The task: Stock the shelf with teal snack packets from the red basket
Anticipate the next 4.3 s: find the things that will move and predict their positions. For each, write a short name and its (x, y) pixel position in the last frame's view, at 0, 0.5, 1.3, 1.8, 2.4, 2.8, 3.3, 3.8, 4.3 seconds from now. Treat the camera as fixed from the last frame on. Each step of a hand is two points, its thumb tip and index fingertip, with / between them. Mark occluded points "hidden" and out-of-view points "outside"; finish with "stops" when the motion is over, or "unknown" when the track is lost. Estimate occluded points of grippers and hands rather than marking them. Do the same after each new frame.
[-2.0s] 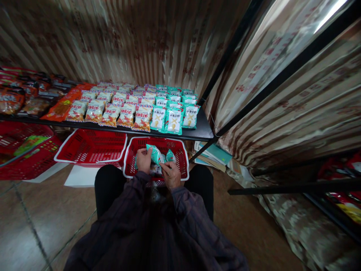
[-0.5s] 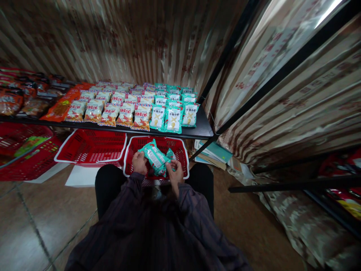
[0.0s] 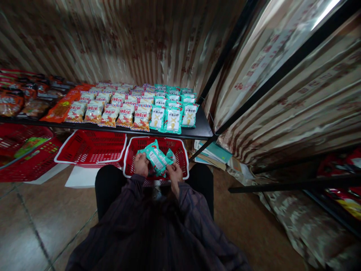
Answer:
teal snack packet: (156, 157) (159, 158) (158, 160) (159, 160) (158, 163) (156, 164) (153, 165) (156, 163) (160, 160)
left hand: (146, 152)/(144, 156) (147, 153)/(145, 149) (148, 146)/(147, 148) (148, 148)/(146, 149) (149, 151)/(146, 152) (149, 153)/(147, 154) (148, 155)/(145, 155) unknown
right hand: (166, 164)/(170, 163) (169, 163)/(168, 164) (170, 164)/(169, 164) (171, 162)/(170, 163) (171, 164)/(177, 155) (170, 168)/(164, 160) (156, 180)/(157, 164) (162, 171)/(162, 161) (166, 164)/(167, 160)

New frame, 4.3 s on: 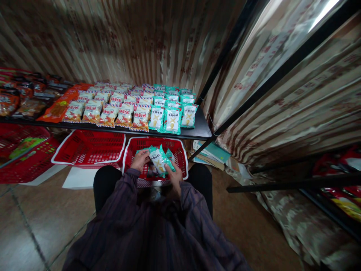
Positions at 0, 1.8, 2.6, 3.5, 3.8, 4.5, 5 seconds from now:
teal snack packet: (160, 160) (160, 164) (165, 163) (181, 153) (188, 145) (194, 123) (193, 122)
right hand: (165, 165)/(166, 160) (167, 163)/(166, 165) (171, 170)/(167, 169) (187, 154)/(184, 150) (192, 146)/(191, 142) (199, 126)/(200, 122) (198, 124)/(199, 120)

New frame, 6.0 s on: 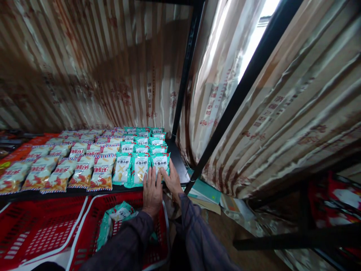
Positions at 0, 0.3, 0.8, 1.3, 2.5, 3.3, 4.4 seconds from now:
left hand: (160, 183)/(160, 172) (162, 183)/(160, 170) (162, 183)/(159, 170) (161, 184)/(158, 171) (163, 175)/(161, 163) (161, 176)/(158, 164) (163, 174)/(159, 161)
right hand: (162, 169)/(167, 158) (162, 167)/(165, 157) (161, 166)/(165, 157) (160, 167)/(167, 157) (167, 165)/(165, 157) (161, 165)/(163, 156) (167, 142)/(168, 139)

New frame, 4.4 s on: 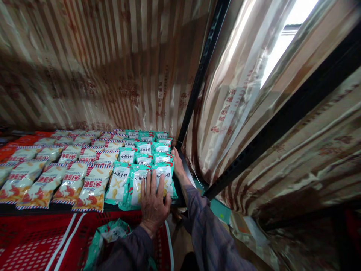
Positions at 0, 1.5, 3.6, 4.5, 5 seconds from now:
left hand: (168, 192)/(164, 175) (169, 145)/(164, 140) (164, 143)/(162, 141) (140, 164)/(136, 148) (130, 211)/(124, 193)

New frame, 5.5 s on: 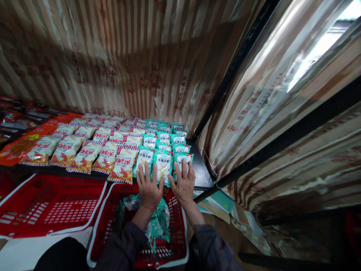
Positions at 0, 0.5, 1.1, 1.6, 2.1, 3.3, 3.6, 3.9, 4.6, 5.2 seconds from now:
left hand: (162, 178)/(156, 165) (162, 178)/(158, 165) (155, 181)/(152, 168) (133, 181)/(130, 167) (131, 177)/(129, 164) (131, 164)/(126, 153) (132, 165)/(129, 153) stops
right hand: (171, 175)/(175, 163) (171, 175)/(175, 164) (169, 177)/(173, 164) (168, 177)/(173, 164) (167, 177)/(172, 165) (167, 176)/(171, 165) (167, 176)/(171, 165) (167, 176)/(171, 165) (169, 181)/(176, 169) (170, 182)/(175, 170)

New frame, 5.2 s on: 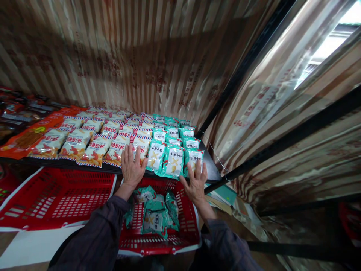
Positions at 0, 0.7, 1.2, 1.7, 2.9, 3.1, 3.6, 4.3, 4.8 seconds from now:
right hand: (182, 176)/(188, 164) (152, 167)/(155, 154) (150, 160)/(154, 149) (149, 160)/(153, 149) (155, 156)/(161, 146) stops

